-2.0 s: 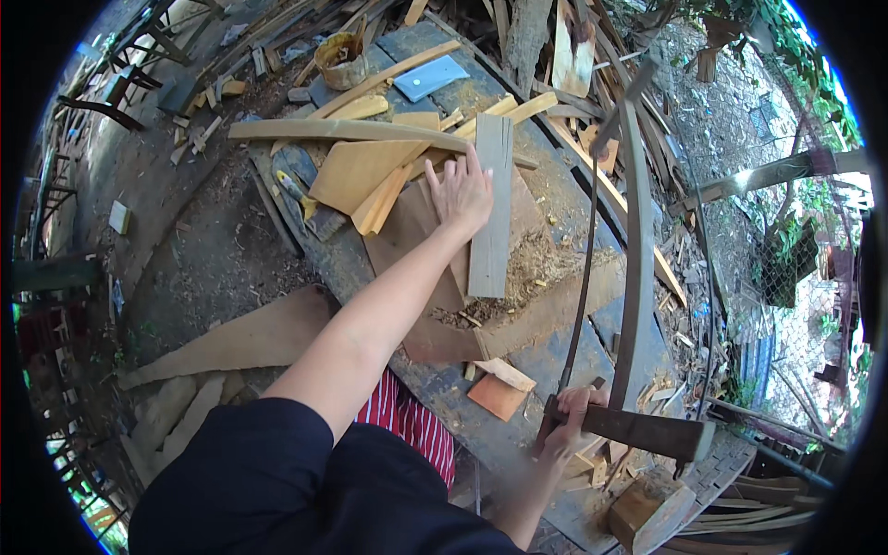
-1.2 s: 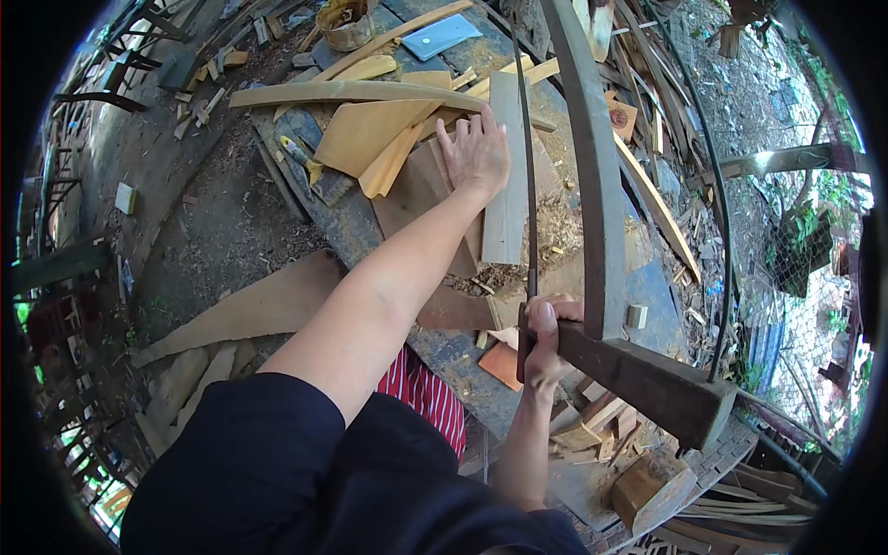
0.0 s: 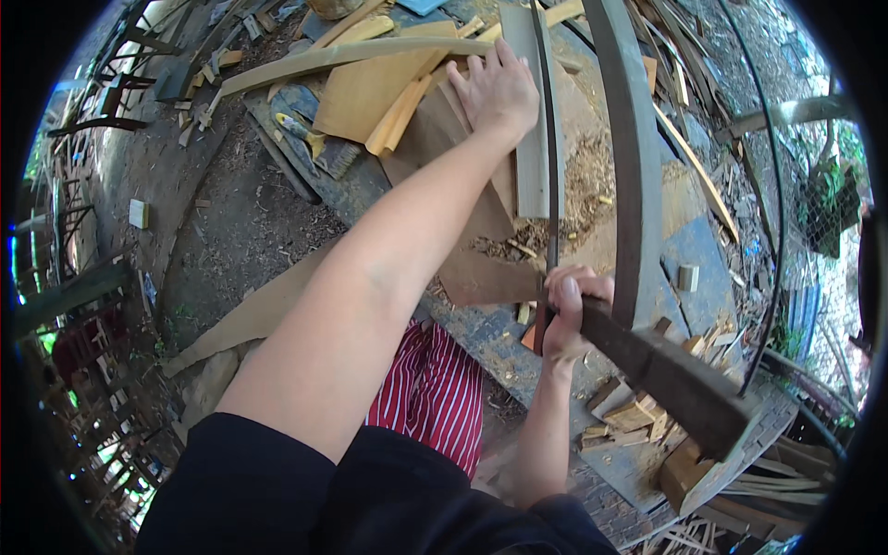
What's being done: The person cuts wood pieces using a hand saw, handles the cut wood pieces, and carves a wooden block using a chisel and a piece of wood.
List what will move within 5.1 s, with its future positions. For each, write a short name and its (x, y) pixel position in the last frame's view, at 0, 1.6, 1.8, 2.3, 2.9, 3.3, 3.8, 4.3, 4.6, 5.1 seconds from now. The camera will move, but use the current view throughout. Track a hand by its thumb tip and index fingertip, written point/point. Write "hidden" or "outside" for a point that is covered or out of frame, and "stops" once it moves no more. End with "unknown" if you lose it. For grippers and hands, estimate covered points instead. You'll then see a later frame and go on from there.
wooden frame saw: (631, 132) (634, 164) (629, 178) (631, 194) (635, 200) (645, 187) (636, 149) (630, 87) (628, 116) (645, 135)
right hand: (566, 277)/(572, 294) (567, 300)/(570, 315) (555, 340)/(557, 351) (556, 343)/(558, 354) (556, 367)/(558, 373) (568, 322)/(569, 335) (571, 295)/(575, 309) (570, 236)/(573, 254) (566, 282)/(569, 297) (574, 292)/(576, 304)

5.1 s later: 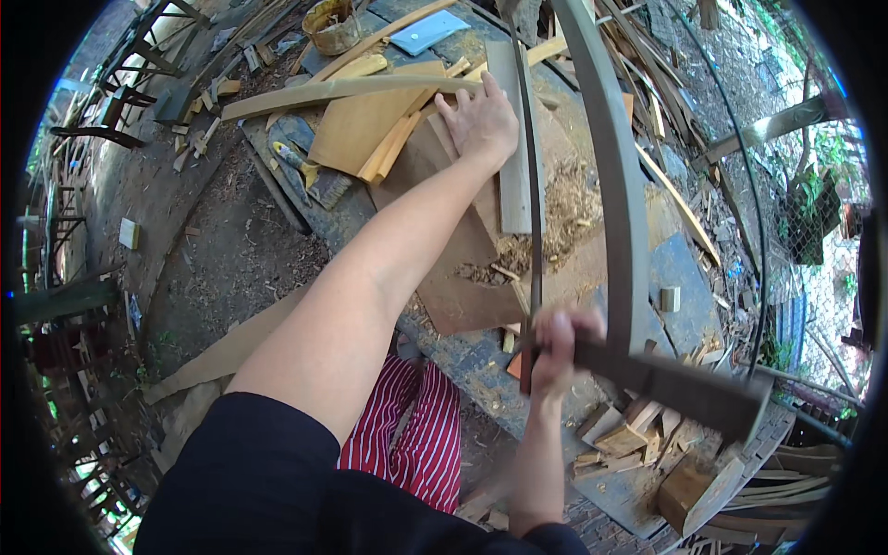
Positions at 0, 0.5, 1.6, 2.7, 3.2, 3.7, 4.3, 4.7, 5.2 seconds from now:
wooden frame saw: (615, 153) (615, 161) (616, 137) (610, 118) (594, 92) (592, 106) (599, 64) (585, 103) (597, 110)
flat grey plank: (519, 139) (519, 138) (513, 122) hidden (508, 117) (510, 118) (516, 117) (514, 117) (505, 120)
right hand: (557, 304)/(559, 317) (553, 323)/(556, 335) (562, 292)/(565, 306) (568, 280)/(572, 291) (544, 188)/(546, 203) (537, 245)/(541, 261) (555, 165)/(559, 183) (537, 250)/(540, 263) (546, 262)/(549, 277)

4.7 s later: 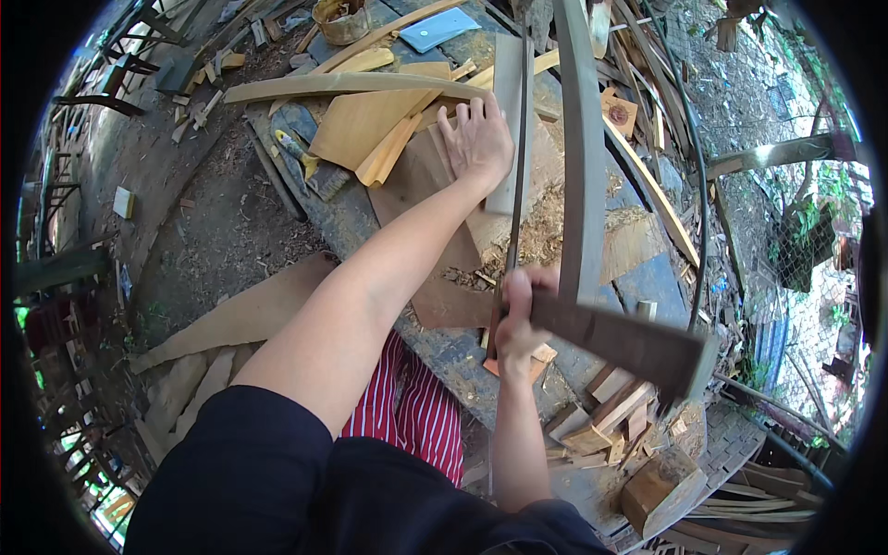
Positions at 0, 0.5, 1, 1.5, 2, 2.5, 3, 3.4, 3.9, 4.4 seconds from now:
wooden frame saw: (583, 132) (594, 139) (551, 119) (579, 124) (585, 131) (594, 126) (581, 73) (552, 47) (561, 19) (570, 26)
right hand: (518, 266)/(519, 278) (525, 277)/(527, 290) (503, 269)/(502, 284) (526, 272)/(526, 287) (524, 282)/(524, 297) (536, 263)/(534, 283) (546, 216)/(551, 237) (526, 185)/(530, 205) (536, 146)/(544, 166) (540, 138)/(544, 161)

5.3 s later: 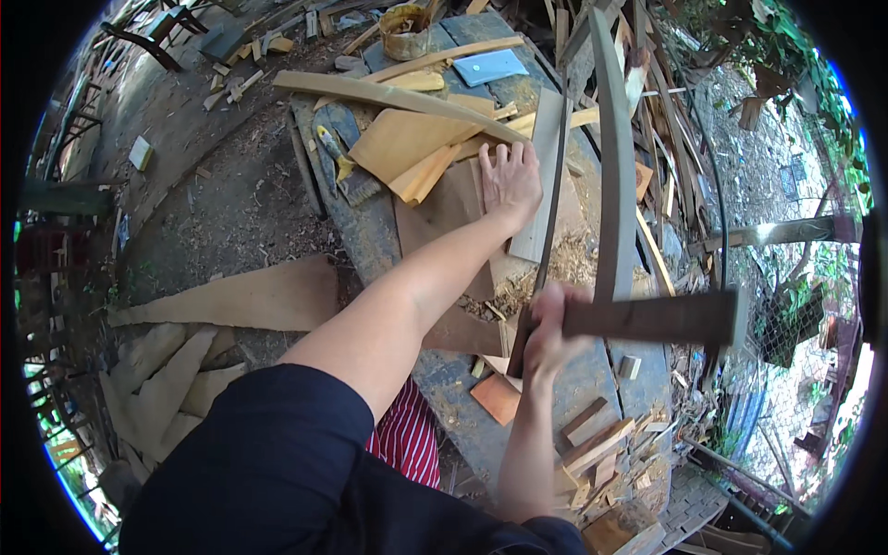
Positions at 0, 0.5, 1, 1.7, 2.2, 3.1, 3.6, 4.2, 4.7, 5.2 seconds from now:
wooden frame saw: (616, 153) (619, 152) (616, 156) (675, 174) (718, 171) (649, 254) (608, 261) (605, 260) (601, 259) (595, 258)
flat grey plank: (545, 176) (542, 173) (538, 176) (538, 177) (544, 174) (482, 146) (424, 154) (400, 195) (362, 265) (408, 310)
left hand: (534, 163)/(527, 150) (533, 162)/(526, 148) (528, 161)/(522, 147) (542, 172)/(521, 144) (538, 193)/(529, 146) (479, 165)/(476, 157) (409, 174)/(424, 166) (375, 217)/(397, 200) (299, 269)/(366, 247) (338, 284)/(421, 293)
right hand: (555, 275)/(553, 291) (555, 287)/(556, 302) (555, 280)/(556, 297) (651, 282)/(645, 305) (804, 191)/(803, 208) (688, 375)/(679, 388) (627, 400)/(620, 405) (615, 396)/(611, 396) (584, 396)/(585, 391) (570, 398)/(568, 397)

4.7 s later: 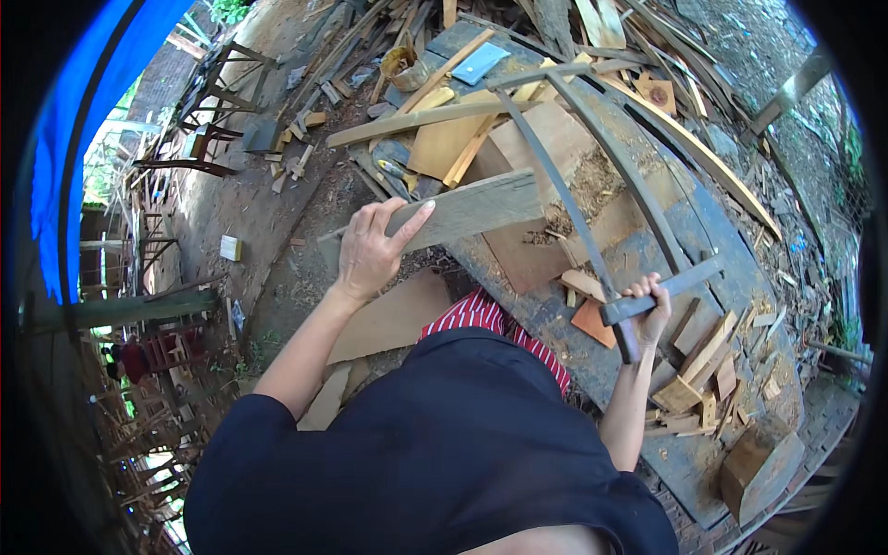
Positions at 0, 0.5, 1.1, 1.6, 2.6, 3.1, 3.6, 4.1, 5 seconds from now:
flat grey plank: (433, 221) (470, 238) (500, 168) (460, 155) (470, 140) (426, 171) (397, 165) (408, 147) (420, 125)
left hand: (394, 240)/(429, 205) (421, 237)/(469, 215) (468, 168)/(489, 173) (472, 215)/(491, 209) (480, 207)/(488, 198) (424, 215)/(431, 203) (396, 196)/(402, 184) (401, 175)/(402, 160) (415, 169)/(413, 137)
right hand: (655, 284)/(655, 281) (650, 296)/(651, 299) (553, 246)/(539, 248) (507, 219)/(496, 245) (610, 276)/(599, 288) (609, 285)/(603, 296) (590, 311)/(589, 317) (565, 343)/(562, 349) (591, 392)/(589, 392)

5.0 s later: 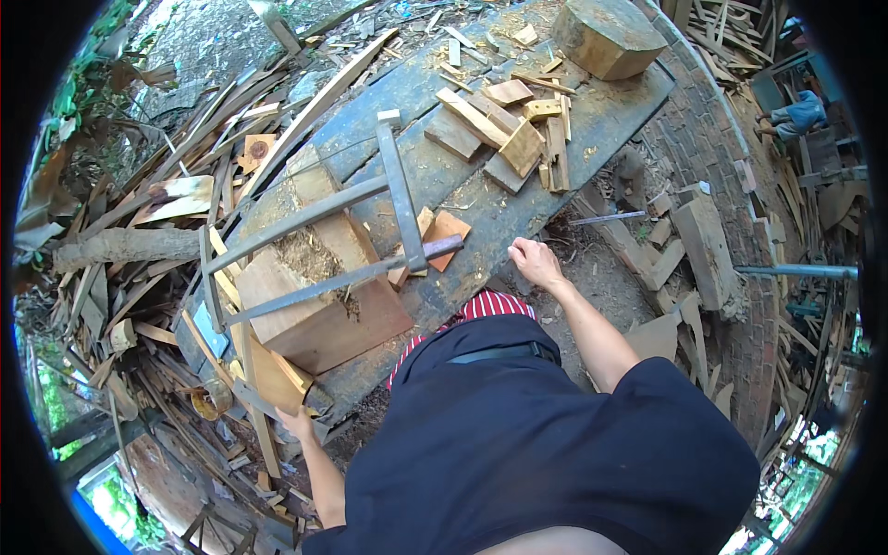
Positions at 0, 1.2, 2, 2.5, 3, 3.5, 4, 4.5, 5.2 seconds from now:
wooden frame saw: (296, 221) (296, 221) (296, 221) (296, 221) (296, 221) (296, 221) (296, 221) (289, 227) (333, 175)
flat grey plank: (261, 402) (278, 418) stops
thick brown wooden stick: (472, 118) (428, 191) stops
notched light wooden block: (412, 243) (412, 243) (426, 256) (463, 209) (351, 331) (352, 325) (361, 317) (329, 385) (316, 385)
left hand: (302, 412)/(273, 409) (370, 425)/(329, 410) (395, 428)/(355, 417) (365, 340)/(337, 326) (336, 371)/(320, 351) (359, 381)/(322, 346) (373, 363)/(351, 338) (343, 410)/(342, 402) (329, 407)/(333, 400)
right hand: (508, 248)/(511, 249) (451, 218)/(453, 208) (442, 245)/(441, 237) (500, 195)/(491, 204) (398, 190)/(390, 204) (352, 272)/(348, 276) (389, 203)/(389, 180) (378, 206)/(364, 208) (441, 198)/(432, 190)

